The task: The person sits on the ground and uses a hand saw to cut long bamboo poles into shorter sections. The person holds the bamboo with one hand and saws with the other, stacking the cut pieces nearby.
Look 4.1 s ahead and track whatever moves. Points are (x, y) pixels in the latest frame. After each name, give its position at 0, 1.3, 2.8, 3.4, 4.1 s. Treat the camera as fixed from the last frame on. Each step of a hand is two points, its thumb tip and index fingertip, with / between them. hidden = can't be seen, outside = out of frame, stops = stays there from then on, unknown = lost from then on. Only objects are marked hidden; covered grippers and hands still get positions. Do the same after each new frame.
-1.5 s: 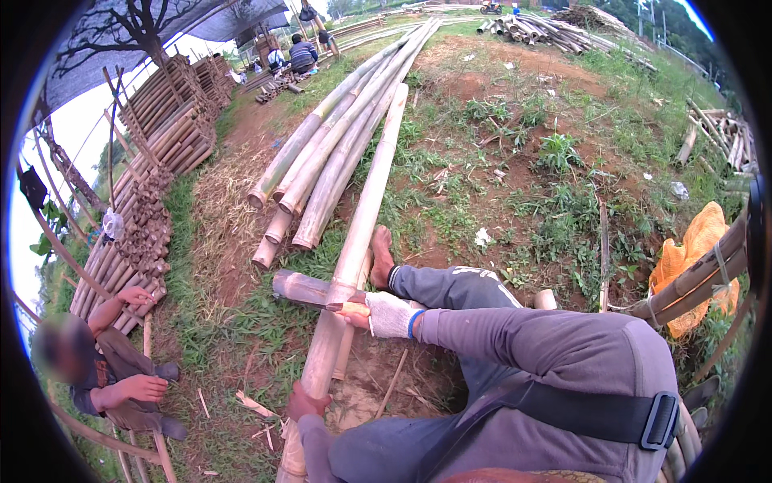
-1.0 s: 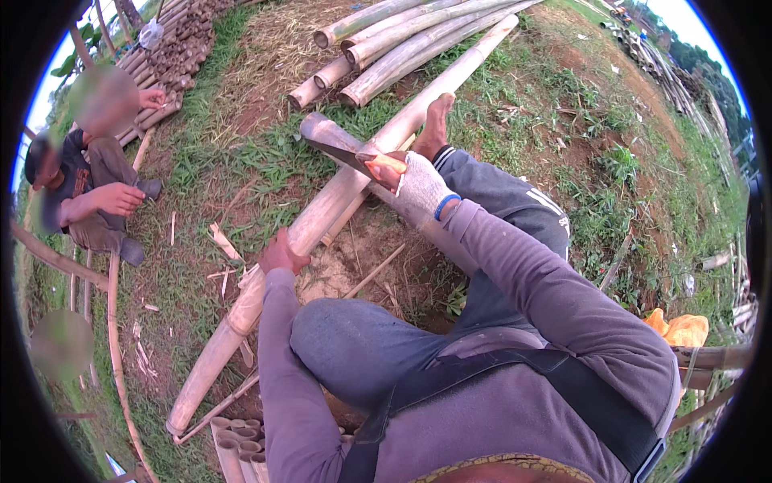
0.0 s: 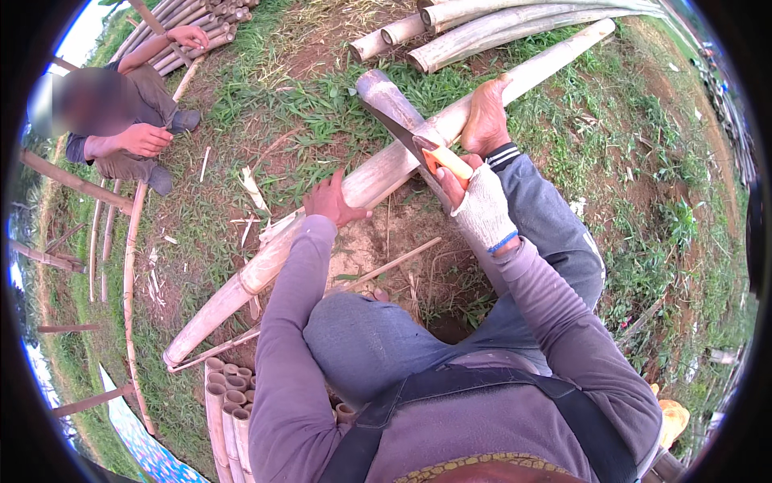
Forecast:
hand saw with orange handle: (417, 146) (457, 179) (468, 212) (456, 197) (445, 180)
long pale bamboo pole: (531, 72) (547, 77) (523, 80) (525, 78) (544, 74)
right hand: (440, 173)/(452, 163) (489, 229)/(492, 227) (507, 261)/(511, 234) (492, 247)/(496, 221) (451, 214)/(458, 190)

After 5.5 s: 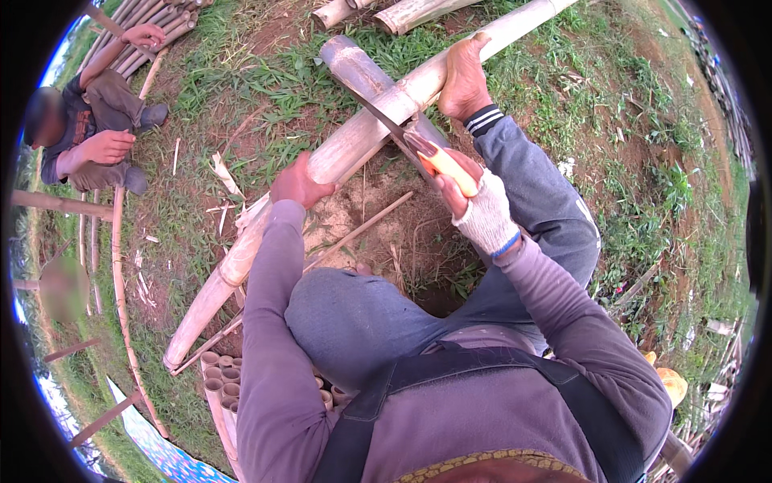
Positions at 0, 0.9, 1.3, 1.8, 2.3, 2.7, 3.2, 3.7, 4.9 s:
hand saw with orange handle: (404, 138) (385, 116) (454, 187) (453, 189) (433, 175) (378, 113) (370, 104) (376, 108) (376, 114)
right hand: (441, 178)/(443, 151) (420, 151)/(420, 130) (492, 228)/(494, 198) (489, 235)/(489, 206) (470, 217)/(472, 188) (411, 150)/(415, 129) (393, 130)/(394, 111) (405, 137)/(404, 120) (405, 139)/(405, 121)

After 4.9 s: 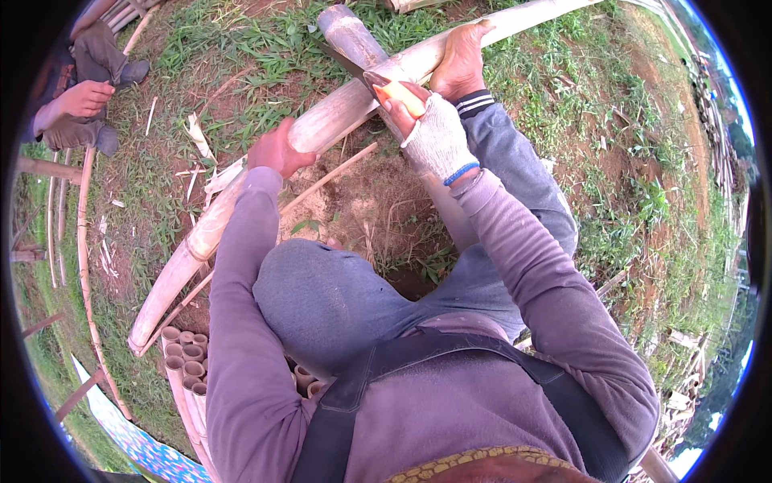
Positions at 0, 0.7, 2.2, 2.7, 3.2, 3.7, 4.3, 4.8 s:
hand saw with orange handle: (372, 82) (427, 142) (370, 83) (373, 77) (375, 82) (403, 121) (382, 94) (411, 130)
right hand: (399, 111)/(401, 93) (447, 177)/(449, 149) (390, 105)/(393, 88) (391, 100)/(394, 86) (401, 113)/(404, 101) (434, 147)/(434, 127) (412, 122)/(409, 105) (437, 148)/(437, 133)

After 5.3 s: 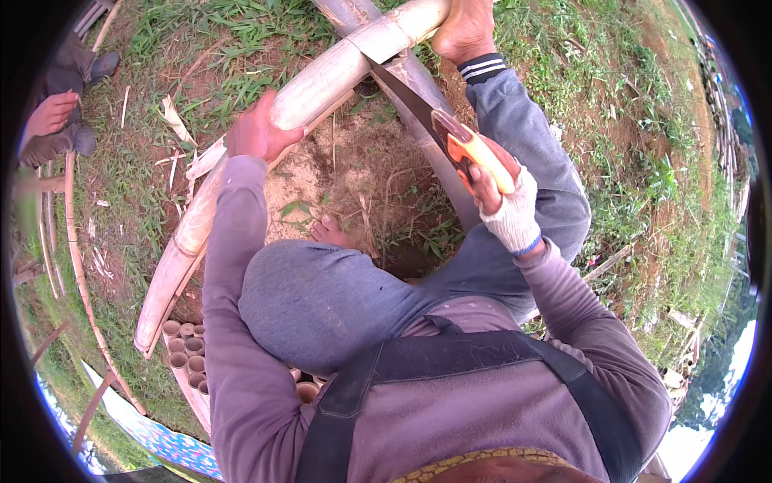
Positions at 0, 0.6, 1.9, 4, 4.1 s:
hand saw with orange handle: (434, 123) (422, 87) (410, 77) (420, 80) (429, 93)
long pale bamboo pole: (416, 19) (418, 24) (424, 16) (450, 19) (451, 17)
right hand: (467, 158)/(462, 131) (434, 128)/(433, 105) (399, 108)/(406, 87) (411, 113)/(413, 91) (420, 126)/(420, 104)

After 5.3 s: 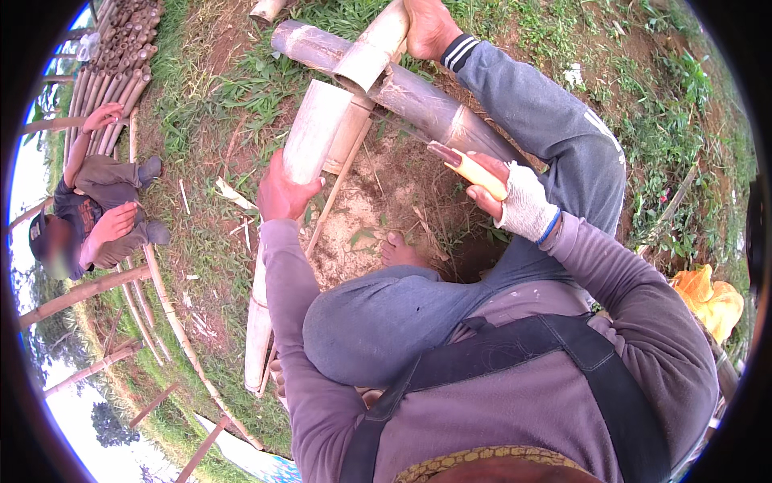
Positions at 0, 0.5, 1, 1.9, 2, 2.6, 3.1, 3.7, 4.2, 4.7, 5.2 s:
hand saw with orange handle: (451, 158) (422, 162) stops
thick bamboo section with a split: (265, 248) (314, 279) (307, 318) (288, 403) (317, 444) (401, 427) (408, 459) (412, 453) (412, 453) hidden hidden
long pale bamboo pole: (384, 36) (384, 36) (384, 36) (384, 36) (384, 36) (384, 36) (384, 36) (384, 36) (384, 36) (384, 36) outside
left hand: (318, 182)/(285, 150) (364, 255)/(335, 195) (296, 322)/(302, 338) (294, 448)/(280, 425) (319, 471)/(306, 450) (409, 480)/(425, 466) (382, 429)/(370, 453) (384, 406)/(354, 414) (354, 376)/(320, 391) (324, 170)/(290, 129) (368, 96)/(327, 73)
right hand: (469, 189)/(467, 155) (404, 130)/(408, 78) (445, 128)/(439, 129) (317, 59)/(280, 52) (266, 111)/(236, 114) (349, 406)/(303, 399) (316, 232)/(304, 213) (432, 176)/(435, 170) (433, 170)/(432, 164) (510, 132)/(515, 98) (507, 130)/(508, 92)

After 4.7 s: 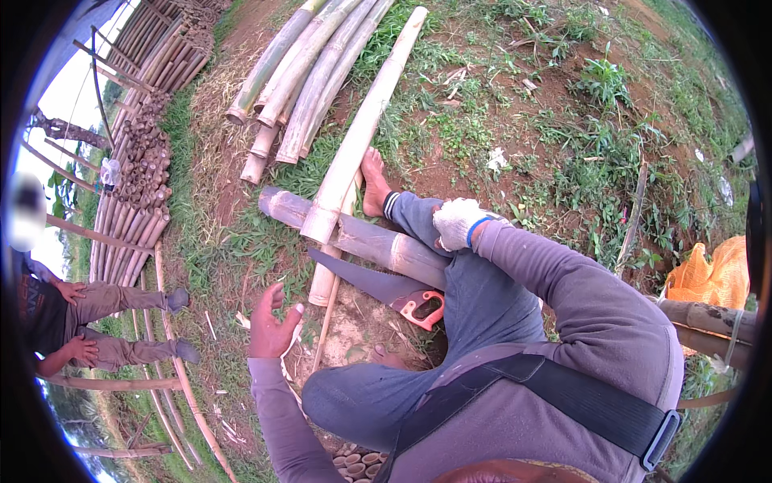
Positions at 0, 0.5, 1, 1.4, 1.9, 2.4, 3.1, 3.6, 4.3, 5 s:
long pale bamboo pole: (368, 118) (369, 113) (341, 137) (321, 240) (293, 299) (282, 315) (288, 334) stops
thin bamboo measuring stick: (324, 328) (324, 328) (324, 328) (324, 328) (324, 328) (324, 328) (301, 396) (299, 402) (301, 394) (299, 410)
left hand: (301, 309)/(277, 282) (334, 245)/(303, 231) (249, 297)/(247, 291) (224, 459)/(225, 446) (260, 481)/(273, 471) (258, 406)/(267, 401) (336, 360)/(329, 352) (321, 390)/(318, 386) (323, 384)/(317, 378) (340, 361)/(333, 358)
right hand: (443, 243)/(443, 212) (444, 241)/(438, 208) (441, 242)/(439, 205) (394, 206)/(406, 202) (319, 219)/(319, 227) (295, 315)/(311, 306) (376, 318)/(377, 300) (392, 303)/(386, 286) (435, 310)/(430, 296) (388, 299)/(359, 276)

